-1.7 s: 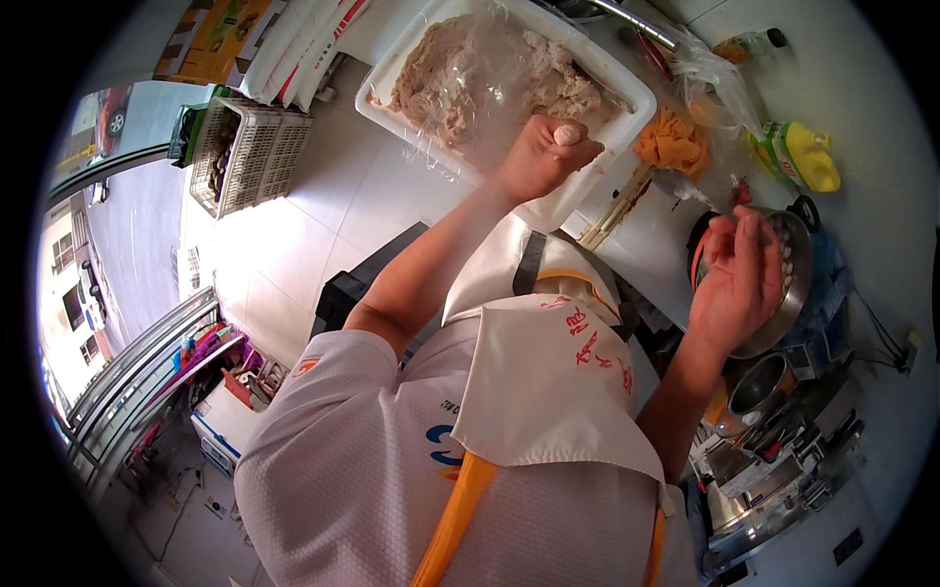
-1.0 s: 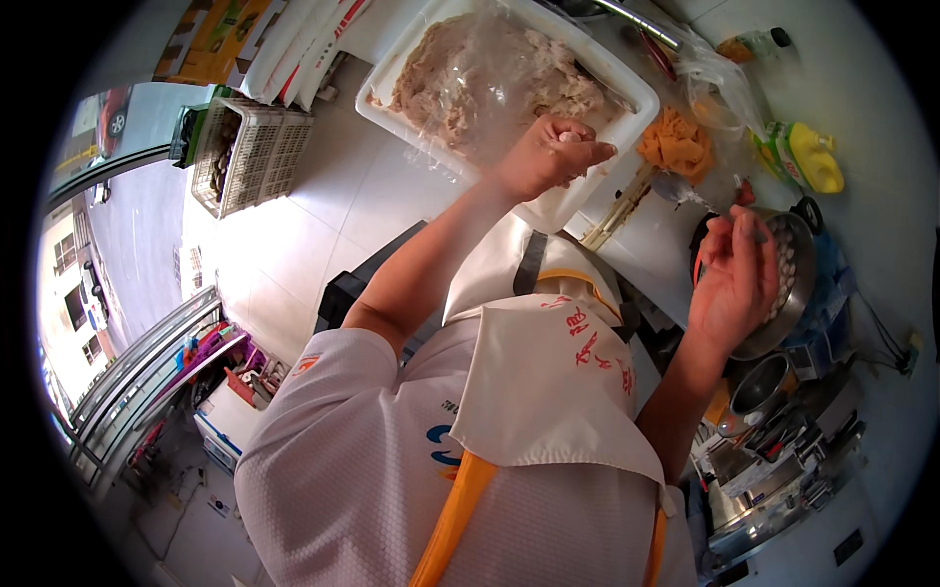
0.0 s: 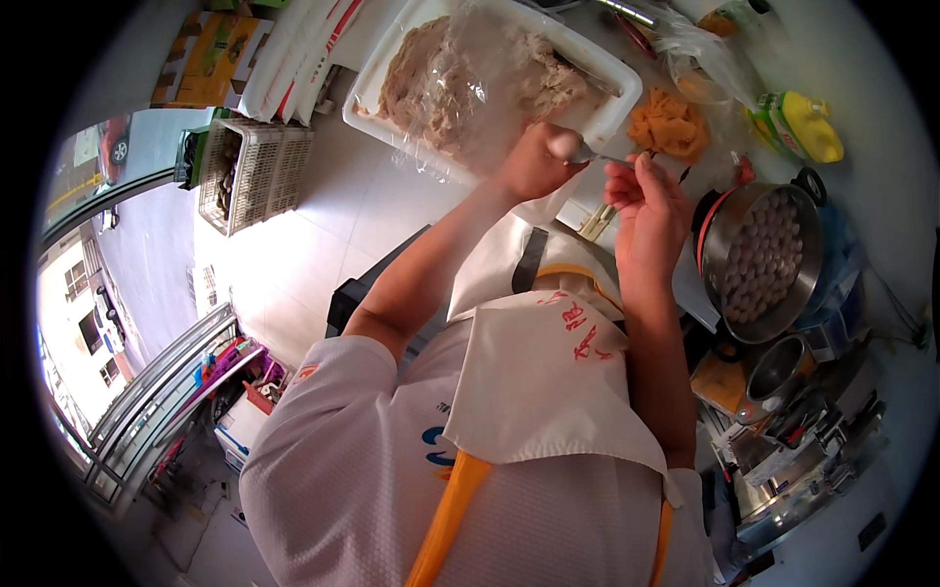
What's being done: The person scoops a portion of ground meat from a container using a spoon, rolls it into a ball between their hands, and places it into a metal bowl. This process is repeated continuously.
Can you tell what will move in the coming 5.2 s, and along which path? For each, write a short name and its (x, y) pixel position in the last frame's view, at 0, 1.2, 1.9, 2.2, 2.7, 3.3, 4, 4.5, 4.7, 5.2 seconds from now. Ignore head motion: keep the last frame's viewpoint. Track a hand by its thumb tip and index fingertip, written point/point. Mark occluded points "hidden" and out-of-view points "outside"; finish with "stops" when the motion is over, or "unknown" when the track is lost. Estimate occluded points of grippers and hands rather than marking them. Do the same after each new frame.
metal spoon: (599, 157) (772, 253) (743, 218) (737, 211) (702, 200) (621, 163) (760, 228) (763, 271) (764, 251) (570, 159)
raw meatball: hidden hidden hidden (538, 118) (552, 133) (571, 154) (743, 206) hidden hidden hidden
left hand: (582, 165)/(578, 160) (570, 137)/(557, 141) (564, 111)/(562, 127) (576, 132)/(551, 140) (568, 111)/(567, 125) (588, 171)/(574, 168) (576, 150)/(560, 157) (575, 159)/(565, 155) (546, 129)/(553, 135) (495, 86)/(558, 100)
right hand: (650, 159)/(635, 160) (786, 277)/(787, 267) (765, 246)/(764, 234) (759, 242)/(759, 228) (729, 228)/(728, 213) (672, 163)/(655, 160) (787, 263)/(778, 249) (772, 281)/(776, 272) (772, 275)/(773, 261) (626, 167)/(608, 161)

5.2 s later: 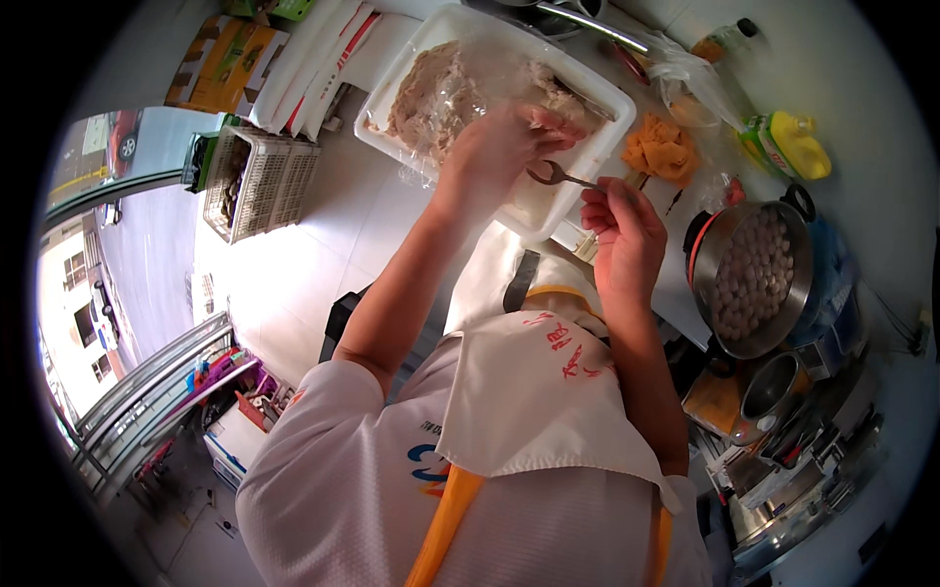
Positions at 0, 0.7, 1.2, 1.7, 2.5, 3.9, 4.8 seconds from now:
metal spoon: (567, 178) (606, 157) (653, 183) (650, 193) (656, 194) (620, 208) (753, 294)
raw meatball: hidden hidden (546, 149) (546, 147) (546, 142) (580, 196) hidden
left hand: (500, 106)/(557, 121) (564, 151)/(570, 147) (574, 170)/(555, 174) (558, 131)/(549, 145) (586, 157)/(553, 170) (595, 214)/(575, 210) (572, 156)/(579, 178)
right hand: (619, 185)/(602, 181) (632, 191)/(634, 174) (682, 212)/(679, 197) (681, 222)/(677, 207) (689, 226)/(686, 210) (669, 213)/(651, 209) (766, 308)/(768, 300)

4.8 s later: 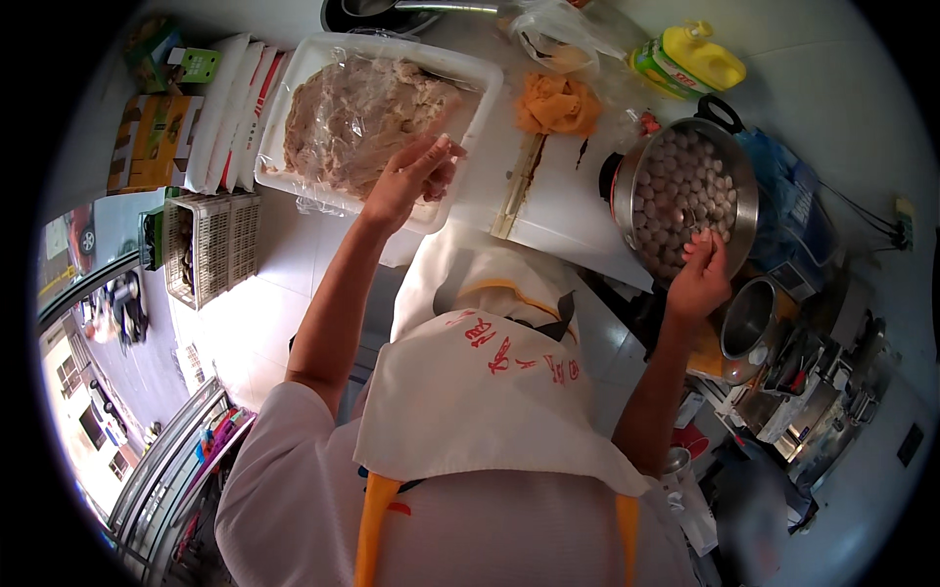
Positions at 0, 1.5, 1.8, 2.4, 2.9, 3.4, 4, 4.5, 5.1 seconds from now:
metal spoon: (689, 225) (372, 166) (423, 145) (390, 158) (374, 160) (395, 147) (406, 132) (407, 140) (446, 160)
small lump of ground meat: hidden hidden hidden hidden hidden (387, 141) (379, 121) (379, 125) (419, 144)
left hand: (443, 140)/(462, 159) (375, 99)/(446, 117) (359, 96)/(440, 107) (368, 99)/(447, 126) (358, 92)/(440, 121) (348, 92)/(421, 91) (338, 90)/(418, 68) (319, 101)/(438, 79) (323, 98)/(424, 76)
right hand: (708, 236)/(709, 228) (400, 187)/(391, 171) (446, 153)/(447, 147) (411, 181)/(410, 161) (400, 190)/(384, 170) (411, 180)/(397, 158) (423, 161)/(422, 146) (432, 156)/(426, 146) (465, 177)/(461, 167)

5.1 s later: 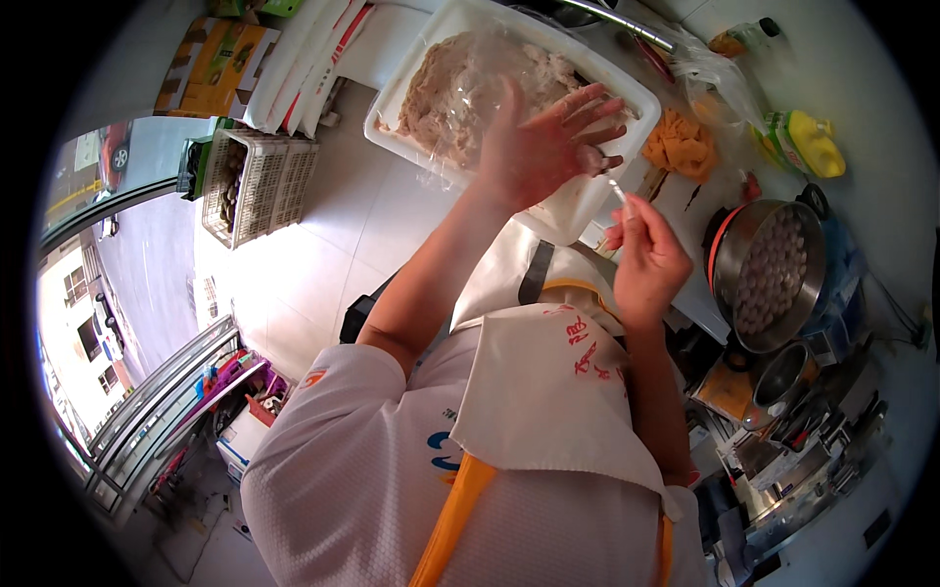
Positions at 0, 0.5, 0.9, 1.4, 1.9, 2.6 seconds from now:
metal spoon: (613, 185) (628, 178) (588, 186) (598, 187) (602, 174) (582, 173)
small lump of ground meat: (589, 158) (609, 160) (563, 171) (570, 168) (579, 150) (563, 142)
left hand: (502, 74)/(603, 89) (459, 63)/(576, 63) (477, 65)/(591, 82) (492, 70)/(576, 76) (487, 77)/(556, 79) (507, 87)/(554, 86)
right hand: (630, 209)/(625, 196) (658, 196)/(649, 188) (622, 200)/(610, 194) (631, 206)/(618, 195) (627, 196)/(616, 186) (604, 199)/(597, 185)

